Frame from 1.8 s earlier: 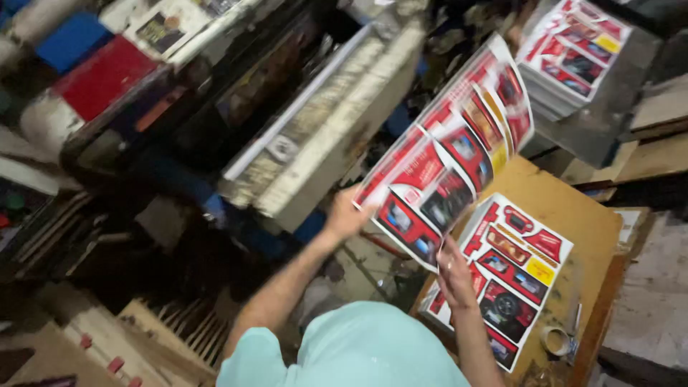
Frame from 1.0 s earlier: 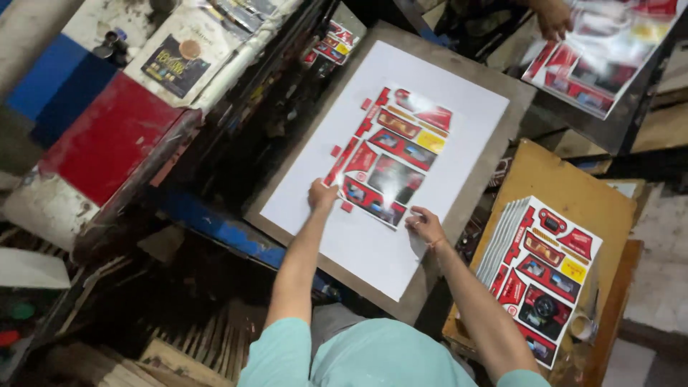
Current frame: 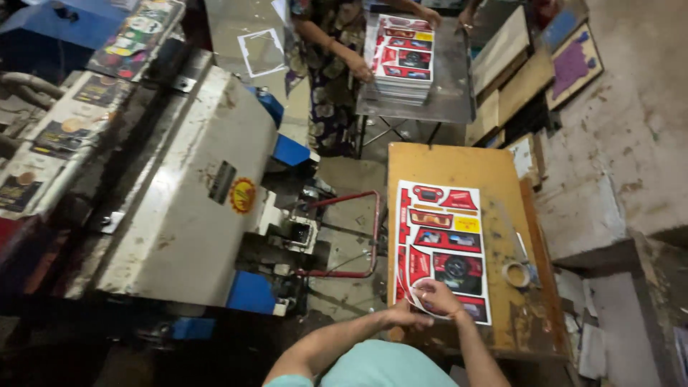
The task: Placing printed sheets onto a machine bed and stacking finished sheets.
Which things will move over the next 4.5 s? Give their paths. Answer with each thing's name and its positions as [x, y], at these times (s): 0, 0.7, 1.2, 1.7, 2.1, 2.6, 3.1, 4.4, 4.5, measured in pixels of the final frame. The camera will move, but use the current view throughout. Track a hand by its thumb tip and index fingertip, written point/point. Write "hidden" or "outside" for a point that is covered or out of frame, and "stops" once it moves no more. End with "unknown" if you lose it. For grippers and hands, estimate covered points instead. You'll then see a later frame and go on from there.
red printed sticker sheet: [441, 249] [339, 195] [271, 183] [379, 33] stops
red printed sticker sheet: hidden [436, 227] [436, 227] [436, 227] [436, 227] [417, 240] [352, 209] [148, 157] [148, 157]
left hand: [431, 323]/[430, 319] [306, 240]/[307, 233] [227, 222]/[222, 226] [208, 252]/[203, 252] [260, 243]/[259, 241] [402, 278]/[404, 277] [332, 243]/[333, 240] [201, 249]/[199, 244] [216, 243]/[218, 240]
right hand: [416, 295]/[417, 292] [385, 250]/[379, 233] [296, 219]/[301, 205] [338, 219]/[344, 216] [381, 287]/[391, 283] [423, 282]/[425, 274] [396, 264]/[390, 249] [380, 269]/[395, 276] [380, 281]/[393, 276]

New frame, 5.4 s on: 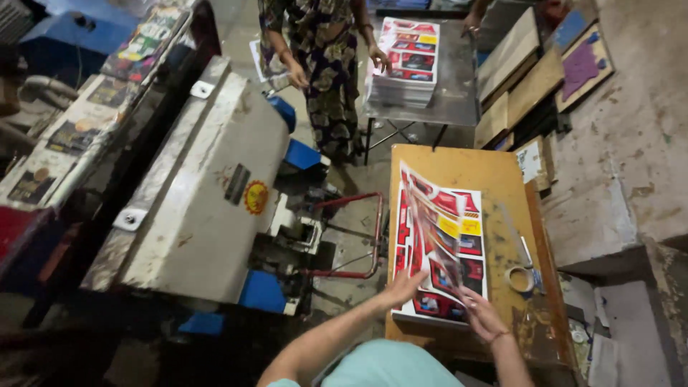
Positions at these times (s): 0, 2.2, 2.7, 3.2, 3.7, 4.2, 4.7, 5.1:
red printed sticker sheet: [434, 231] hidden hidden [384, 27] stops
red printed sticker sheet: [460, 253] [423, 224] [363, 159] [280, 167] [377, 23] stops
red printed sticker sheet: hidden [451, 210] [451, 210] [451, 210] [451, 210] [451, 210] [420, 215] [380, 168]
left hand: [425, 272]/[420, 270] [380, 254]/[379, 247] [324, 215]/[315, 203] [249, 207]/[243, 210] [227, 227]/[222, 230] [301, 238]/[298, 233] [415, 256]/[415, 258] [367, 195]/[373, 194]

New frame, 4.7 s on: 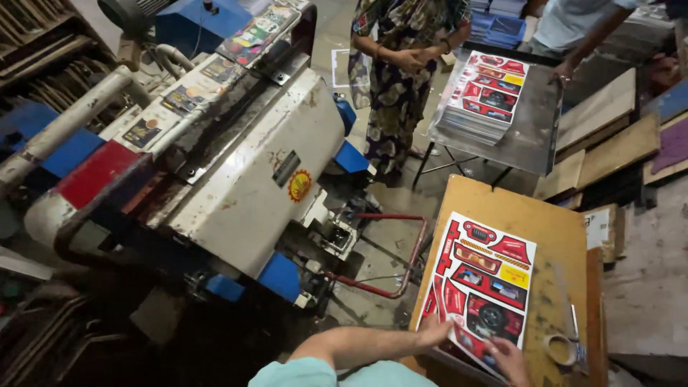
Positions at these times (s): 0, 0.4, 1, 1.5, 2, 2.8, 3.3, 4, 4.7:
red printed sticker sheet: [482, 285] [473, 243] [340, 184] [484, 71] stops
red printed sticker sheet: hidden [501, 267] [501, 267] [501, 267] [501, 267] [461, 245] [343, 149] [470, 57] [470, 57]
left hand: [463, 327]/[463, 327] [434, 254]/[438, 253] [296, 211]/[293, 212] [279, 227]/[275, 227] [349, 245]/[349, 240] [441, 271]/[443, 267] [290, 200]/[288, 198] [266, 203]/[268, 208] [393, 297]/[392, 291]
right hand: [487, 343]/[489, 336] [481, 300]/[473, 291] [360, 224]/[369, 218] [388, 228]/[391, 221] [439, 312]/[452, 314] [478, 318]/[475, 304] [356, 212]/[363, 203] [343, 194]/[347, 185] [419, 301]/[433, 304]

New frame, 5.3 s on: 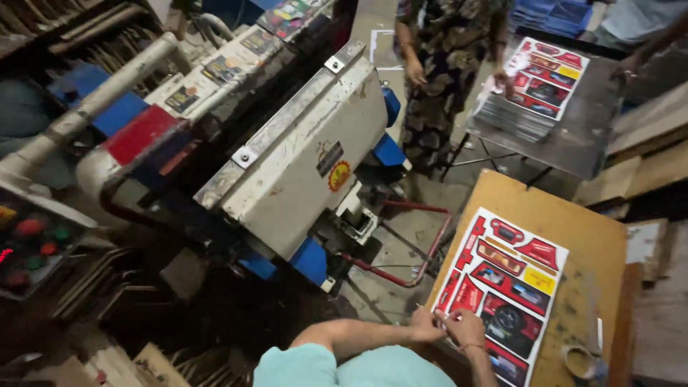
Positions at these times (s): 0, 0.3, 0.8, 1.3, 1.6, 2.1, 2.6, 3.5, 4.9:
red printed sticker sheet: [501, 292] [492, 304] [496, 288] [481, 284] [473, 282] [485, 276] [435, 250] [355, 173] hidden
red printed sticker sheet: hidden hidden hidden hidden hidden hidden [493, 268] [493, 268] [473, 278]
left hand: [446, 332]/[436, 320] [436, 340]/[425, 337] [440, 332]/[435, 328] [427, 315]/[427, 304] [419, 309]/[421, 304] [448, 306]/[444, 293] [410, 259]/[411, 245] [307, 200]/[302, 200] [451, 296]/[451, 298]

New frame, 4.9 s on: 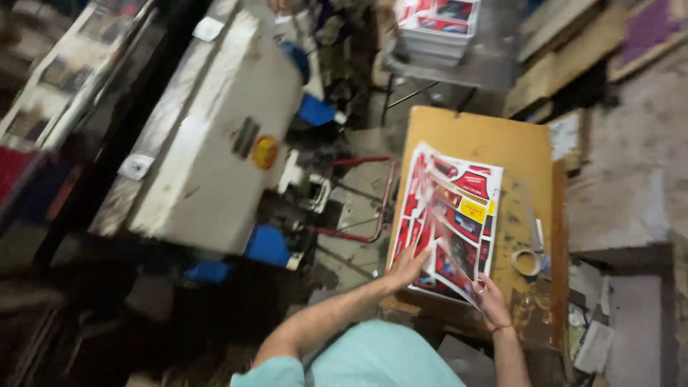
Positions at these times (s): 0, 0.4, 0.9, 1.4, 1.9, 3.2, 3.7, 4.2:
red printed sticker sheet: [443, 226] [363, 134] [295, 141] outside stops
red printed sticker sheet: [473, 215] [473, 215] [473, 215] [473, 215] [460, 218] [296, 138] outside outside
left hand: [427, 252]/[427, 251] [298, 196]/[298, 189] [249, 174]/[243, 178] [219, 201]/[214, 196] [396, 262]/[394, 254] [246, 170]/[243, 171] [219, 186]/[215, 187] [320, 218]/[321, 215]
right hand: [472, 282]/[476, 273] [383, 215]/[383, 197] [323, 186]/[327, 171] [409, 222]/[422, 222] [417, 252]/[425, 252] [320, 179]/[328, 171] [331, 168]/[336, 162] [417, 250]/[427, 260]

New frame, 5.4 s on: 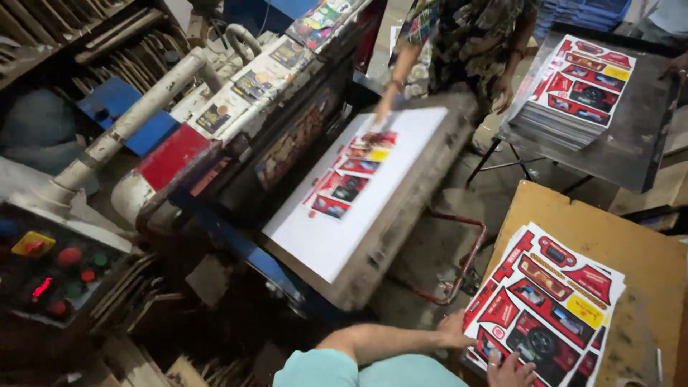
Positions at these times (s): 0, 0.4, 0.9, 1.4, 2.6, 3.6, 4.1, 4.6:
red printed sticker sheet: [537, 312] [541, 301] [533, 295] [528, 293] [389, 161] hidden hidden hidden
red printed sticker sheet: hidden hidden hidden hidden [557, 280] [557, 280] [548, 287] [536, 255]
left hand: [479, 346]/[469, 316] [485, 323]/[481, 318] [477, 336]/[478, 330] [465, 315]/[466, 316] [340, 199]/[336, 197] [351, 205]/[351, 201] [504, 357]/[496, 357] [522, 279]/[523, 279]
right hand: [491, 350]/[518, 348] [505, 347]/[523, 333] [512, 339]/[545, 337] [515, 352]/[540, 346] [410, 210]/[417, 203] [478, 318]/[499, 319] [494, 312]/[497, 314] [532, 296]/[524, 294]

